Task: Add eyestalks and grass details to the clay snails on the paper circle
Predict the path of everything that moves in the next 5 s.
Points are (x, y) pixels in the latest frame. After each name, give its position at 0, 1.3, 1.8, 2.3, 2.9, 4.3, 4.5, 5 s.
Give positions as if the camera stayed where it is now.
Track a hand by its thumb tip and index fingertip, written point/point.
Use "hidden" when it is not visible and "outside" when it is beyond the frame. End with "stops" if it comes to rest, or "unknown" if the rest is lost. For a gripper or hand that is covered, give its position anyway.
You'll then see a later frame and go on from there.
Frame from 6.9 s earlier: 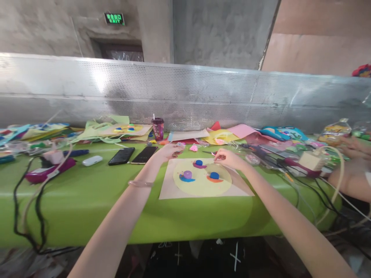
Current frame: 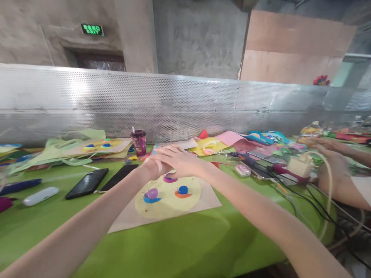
green clay in clear plastic bag: hidden hidden hidden hidden (169, 152) (165, 163) (162, 163) (162, 167)

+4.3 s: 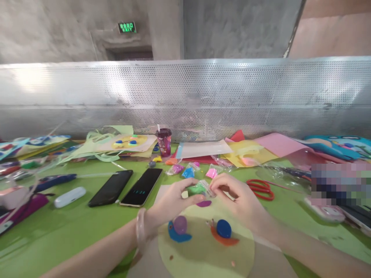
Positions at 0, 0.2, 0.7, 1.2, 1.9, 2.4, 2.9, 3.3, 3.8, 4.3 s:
green clay in clear plastic bag: (200, 188) (196, 186) (197, 195) (198, 200) (202, 174) stops
left hand: (204, 195)/(204, 185) (206, 192)/(201, 193) (205, 191)/(202, 201) (208, 192)/(200, 205) (202, 171)/(205, 165) (212, 182)/(217, 185) (211, 180)/(212, 184) (209, 178)/(208, 181) (212, 181)/(212, 185) (213, 182)/(212, 186)
right hand: (216, 188)/(213, 193) (217, 185)/(211, 191) (212, 193)/(203, 191) (215, 195)/(207, 197) (224, 171)/(218, 169) (214, 183)/(209, 181) (213, 183)/(210, 179) (216, 183)/(214, 185) (219, 186)/(214, 186) (218, 187)/(217, 186)

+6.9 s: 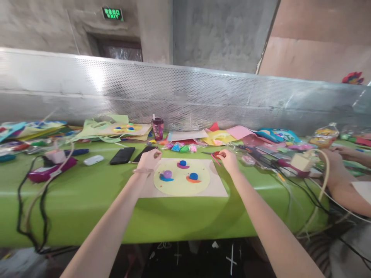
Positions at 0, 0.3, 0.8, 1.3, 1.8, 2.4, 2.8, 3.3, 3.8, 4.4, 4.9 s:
left hand: (160, 155)/(160, 155) (161, 154)/(160, 156) (157, 153)/(156, 154) (160, 150)/(158, 150) (159, 150)/(158, 150) (159, 151)/(158, 150) (160, 151)/(158, 150) (163, 149)/(161, 148) stops
right hand: (216, 153)/(218, 155) (217, 154)/(219, 156) (222, 152)/(225, 155) (213, 150)/(215, 151) (200, 157)/(200, 155) (202, 160)/(200, 156) stops

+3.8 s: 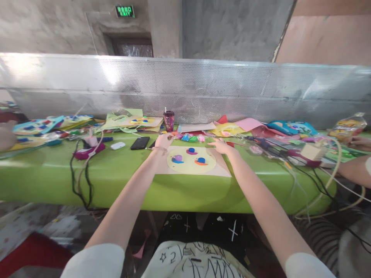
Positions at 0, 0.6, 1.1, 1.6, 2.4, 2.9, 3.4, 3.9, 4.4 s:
left hand: (174, 138)/(173, 137) (174, 137)/(173, 137) (174, 137)/(172, 137) (174, 137)/(172, 137) (176, 137)/(175, 136) (179, 136)/(181, 136) (182, 139)/(188, 137) (186, 153)/(190, 156) (187, 155)/(190, 158)
right hand: (212, 149)/(209, 145) (210, 150)/(208, 145) (210, 149)/(208, 145) (211, 149)/(209, 146) (209, 145)/(205, 144) (190, 147)/(187, 151) (189, 147)/(186, 151) (189, 149)/(190, 156) (189, 149)/(191, 156)

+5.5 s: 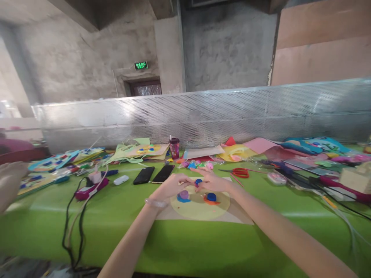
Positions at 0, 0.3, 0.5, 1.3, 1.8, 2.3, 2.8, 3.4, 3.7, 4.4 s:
left hand: (191, 183)/(195, 184) (189, 177)/(193, 179) (187, 176)/(191, 177) (190, 172)/(194, 173) (190, 173)/(194, 174) (191, 174)/(191, 175) stops
right hand: (198, 185)/(196, 192) (198, 184)/(196, 191) (197, 185)/(196, 192) (192, 176)/(190, 172) (193, 176)/(191, 175) (191, 176)/(192, 174) (193, 176)/(192, 176) (192, 176)/(190, 175) (193, 175)/(191, 174) (192, 176)/(193, 177)

